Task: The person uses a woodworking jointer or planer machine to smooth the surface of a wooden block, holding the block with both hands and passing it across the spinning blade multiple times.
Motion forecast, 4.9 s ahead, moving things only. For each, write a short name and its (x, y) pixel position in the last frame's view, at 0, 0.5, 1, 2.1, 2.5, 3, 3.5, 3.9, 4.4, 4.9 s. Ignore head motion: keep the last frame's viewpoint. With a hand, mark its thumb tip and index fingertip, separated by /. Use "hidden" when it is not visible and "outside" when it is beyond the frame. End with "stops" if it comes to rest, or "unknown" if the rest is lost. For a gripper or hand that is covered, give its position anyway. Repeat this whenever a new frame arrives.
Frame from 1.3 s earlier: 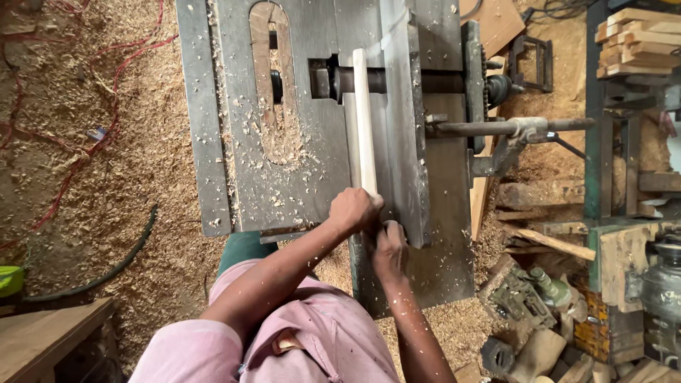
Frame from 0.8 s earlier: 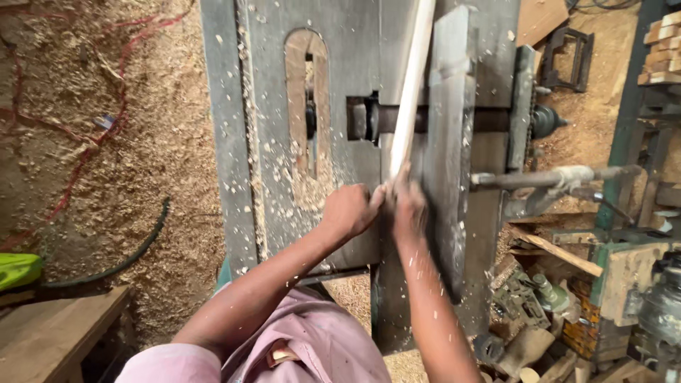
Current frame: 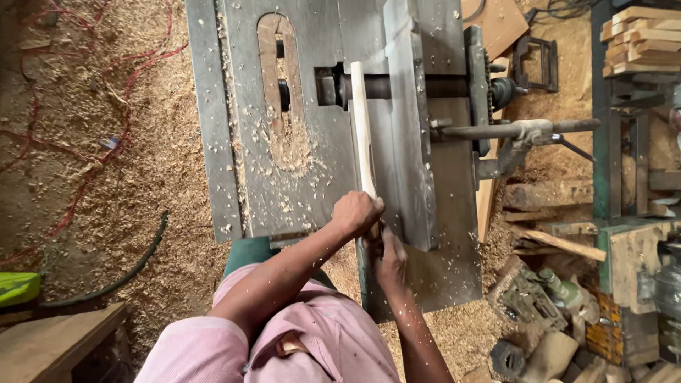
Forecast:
long pale wooden stick: (365, 157) (357, 65) (365, 137) (368, 142) (366, 140) (369, 88) (368, 158) (370, 47) (371, 157) (368, 56)
left hand: (379, 198)/(364, 213) (372, 139)/(354, 161) (388, 186)/(363, 199) (389, 194)/(370, 209) (373, 187)/(362, 210) (363, 163)/(346, 186) (374, 204)/(364, 217) (355, 161)/(336, 180) (381, 208)/(368, 223) (355, 167)/(337, 185)
right hand: (371, 241)/(384, 226) (368, 152)/(373, 148) (372, 219)/(384, 223) (375, 221)/(387, 216) (372, 225)/(378, 221) (371, 175)/(387, 157) (371, 238)/(381, 229) (369, 135)/(375, 133) (371, 239)/(387, 229) (368, 139)/(374, 131)

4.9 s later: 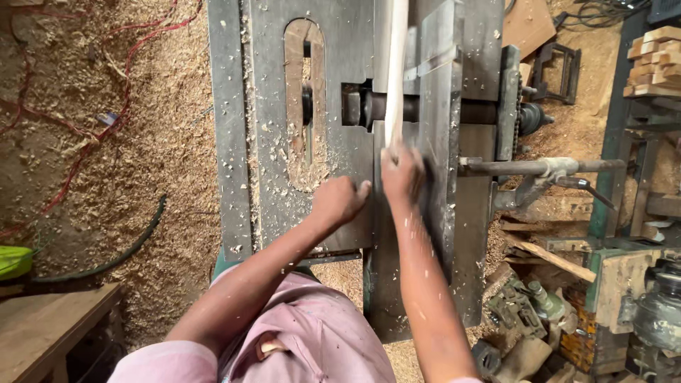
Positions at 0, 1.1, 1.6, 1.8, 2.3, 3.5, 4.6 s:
long pale wooden stick: (396, 68) (396, 74) (388, 169) (383, 174) (406, 61) (392, 107) (387, 147)
left hand: (369, 184)/(349, 198) (373, 179)/(353, 195) (400, 223)/(380, 228) (389, 223)/(375, 237) (366, 186)/(344, 202) (376, 185)/(352, 201) (395, 205)/(369, 216)
right hand: (385, 154)/(393, 147) (386, 159)/(402, 135) (377, 252)/(397, 249) (379, 262)/(394, 251) (386, 153)/(401, 137) (377, 196)/(399, 177) (385, 225)/(387, 218)

